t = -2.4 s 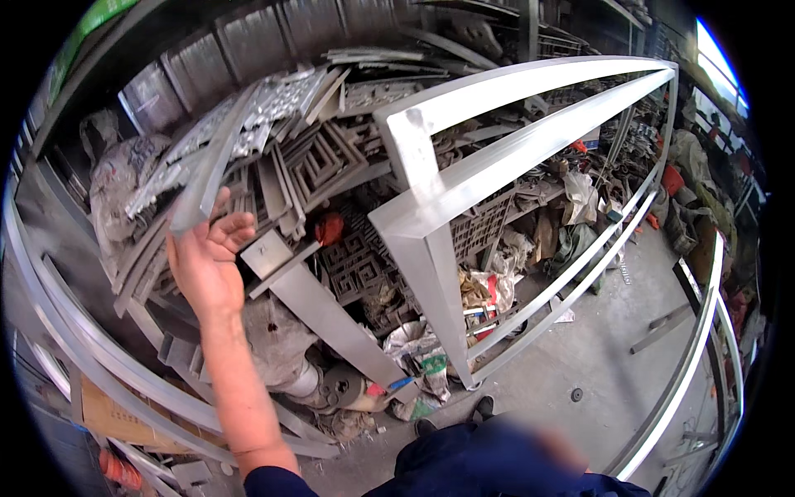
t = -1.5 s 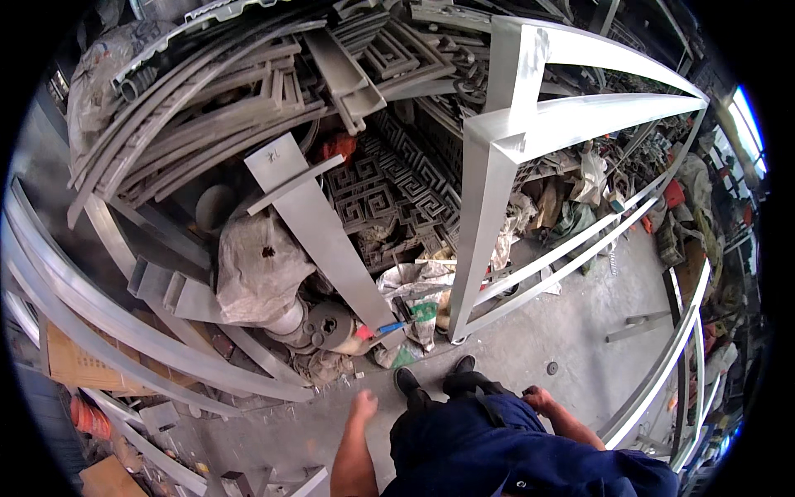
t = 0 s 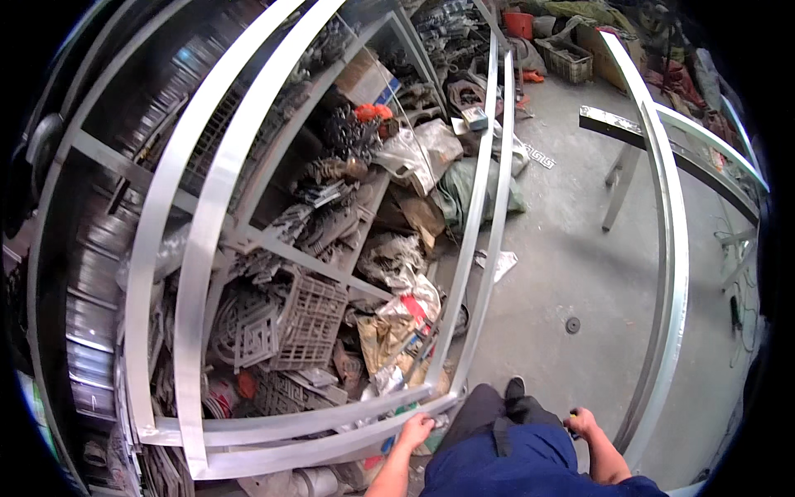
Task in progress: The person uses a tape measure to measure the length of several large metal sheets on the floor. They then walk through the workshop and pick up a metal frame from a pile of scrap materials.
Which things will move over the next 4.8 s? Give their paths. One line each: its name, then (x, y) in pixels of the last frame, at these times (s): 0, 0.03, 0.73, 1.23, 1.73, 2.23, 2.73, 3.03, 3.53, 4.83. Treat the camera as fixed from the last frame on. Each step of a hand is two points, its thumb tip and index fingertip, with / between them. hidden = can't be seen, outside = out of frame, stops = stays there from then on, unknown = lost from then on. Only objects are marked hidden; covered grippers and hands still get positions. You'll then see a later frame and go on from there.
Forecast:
black and yellow tape measure: (574, 424) (572, 421) (566, 328) (558, 259) (565, 199) (581, 191) (564, 161) (552, 148) (552, 124) (573, 123)
left hand: (431, 423)/(426, 418) (431, 420)/(426, 415) (435, 339)/(432, 339) (433, 265)/(431, 269) (464, 257)/(461, 265) (490, 187)/(484, 192) (471, 203)/(472, 208) (461, 189)/(460, 194) (482, 195)/(479, 201) (494, 133)/(490, 140)
right hand: (564, 424)/(570, 415) (564, 422)/(570, 414) (559, 327)/(566, 327) (552, 259)/(559, 258) (562, 198)/(564, 200) (577, 188)/(581, 192) (559, 159)/(566, 164) (545, 145)/(553, 151) (549, 121)/(553, 127) (565, 121)/(567, 127)

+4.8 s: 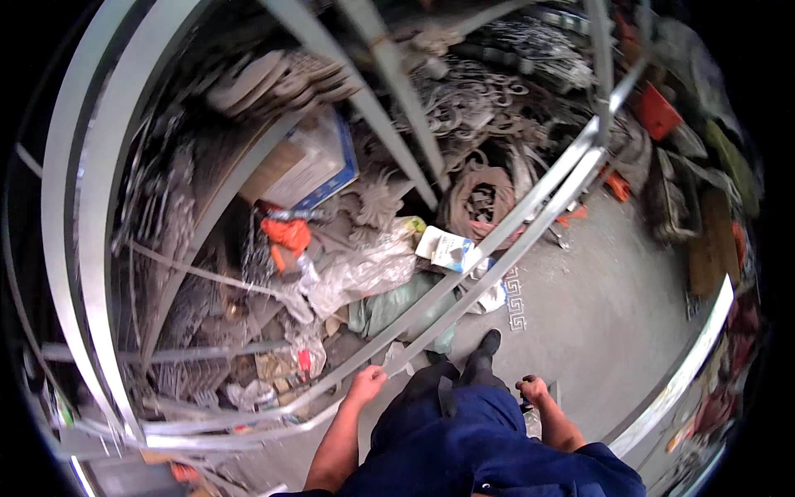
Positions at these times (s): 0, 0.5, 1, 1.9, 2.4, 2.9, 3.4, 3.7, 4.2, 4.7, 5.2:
black and yellow tape measure: (527, 393) (525, 369) (375, 411) (324, 437) (300, 448) (265, 430) (247, 445) (241, 458) (225, 451) (213, 450) (213, 455)
shiny S-bent metal bar: hidden hidden hidden hidden (108, 380) (108, 380) (108, 380) (104, 378) (95, 404) (116, 429) (144, 453)
left hand: (385, 375)/(382, 371) (385, 428)/(383, 428) (352, 422)/(355, 417) (290, 466)/(287, 465) (241, 477)/(241, 476) (186, 462)/(183, 463) (120, 442)/(116, 443) (115, 431)/(112, 432) (121, 459)/(122, 461) (148, 484)/(150, 484) (172, 482)/(174, 481)
right hand: (518, 386)/(524, 379) (513, 366)/(519, 356) (377, 424)/(370, 397) (328, 447)/(323, 435) (301, 455)/(296, 445) (265, 437)/(264, 427) (247, 450)/(246, 440) (240, 463)/(241, 453) (226, 457)/(225, 448) (215, 455)/(212, 447) (216, 460)/(213, 452)

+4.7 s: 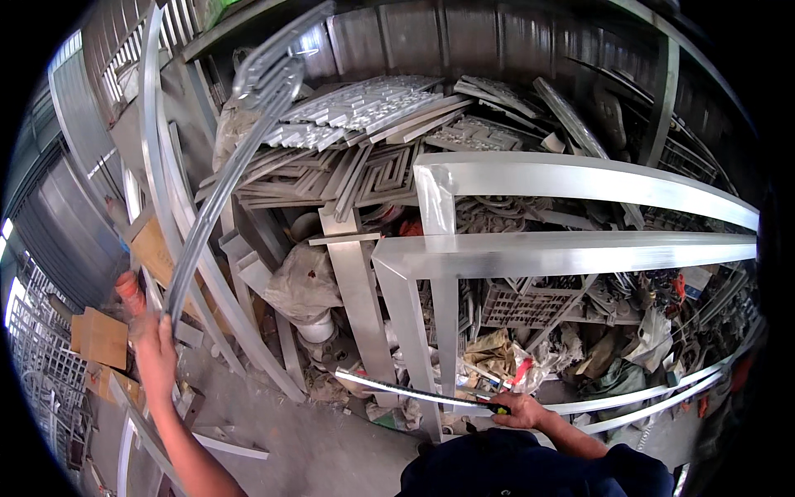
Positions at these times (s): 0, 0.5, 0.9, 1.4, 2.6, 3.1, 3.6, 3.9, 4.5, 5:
black and yellow tape measure: (499, 409) (508, 418) (515, 433) (525, 444) (503, 433) (523, 451) (518, 439) (517, 431) (482, 422) (467, 428)
shiny S-bent metal bar: (242, 155) (229, 255) (264, 281) (279, 290) (291, 122) (281, 124) stops
dusty S-bent metal bar: (353, 180) (353, 180) (353, 180) (353, 180) (353, 180) (345, 165) (355, 178) (347, 182) (342, 215) (318, 218)
left hand: (166, 319)/(166, 321) (254, 386)/(255, 387) (297, 401)/(286, 390) (310, 401)/(299, 388) (260, 185)/(240, 173) (349, 171)/(326, 182) (310, 250)/(279, 271) (313, 250)/(303, 255) outside/(233, 469) (296, 467)/(277, 446)
right hand: (496, 419)/(491, 401) (504, 427)/(498, 411) (511, 443)/(506, 429) (520, 452)/(517, 438) (499, 444)/(497, 427) (517, 459)/(521, 444) (514, 448)/(513, 433) (512, 440)/(512, 425) (482, 431)/(473, 417) (464, 437)/(459, 424)

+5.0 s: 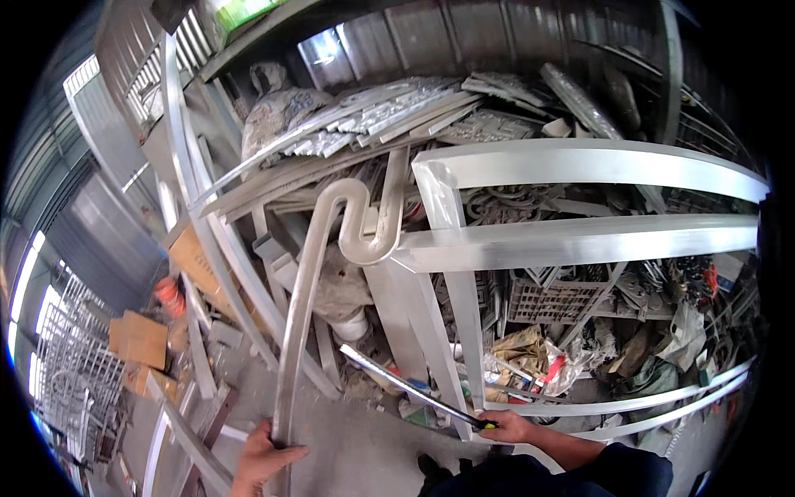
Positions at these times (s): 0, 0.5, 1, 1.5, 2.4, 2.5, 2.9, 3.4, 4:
black and yellow tape measure: (487, 425) (443, 454) (469, 433) (479, 436) (463, 426) (465, 428) (470, 435) stops
shiny S-bent metal bar: (288, 139) (288, 139) (288, 139) (288, 139) (280, 132) (284, 122) (276, 87) (338, 110) (310, 124)
dusty S-bent metal bar: (329, 217) (272, 203) (301, 86) (319, 83) (344, 78) stops
left hand: (306, 450)/(292, 430) (183, 417)/(174, 395) (189, 204)/(185, 178) (227, 167)/(226, 149) (185, 202)/(189, 201) (182, 186)/(180, 192) (217, 137)/(213, 152) (262, 157)/(256, 154) (343, 241)/(334, 232)
right hand: (483, 434)/(480, 421) (436, 462)/(436, 445) (462, 441)/(467, 427) (470, 443)/(477, 428) (457, 435)/(458, 419) (459, 437)/(461, 422) (462, 442)/(468, 426) stops

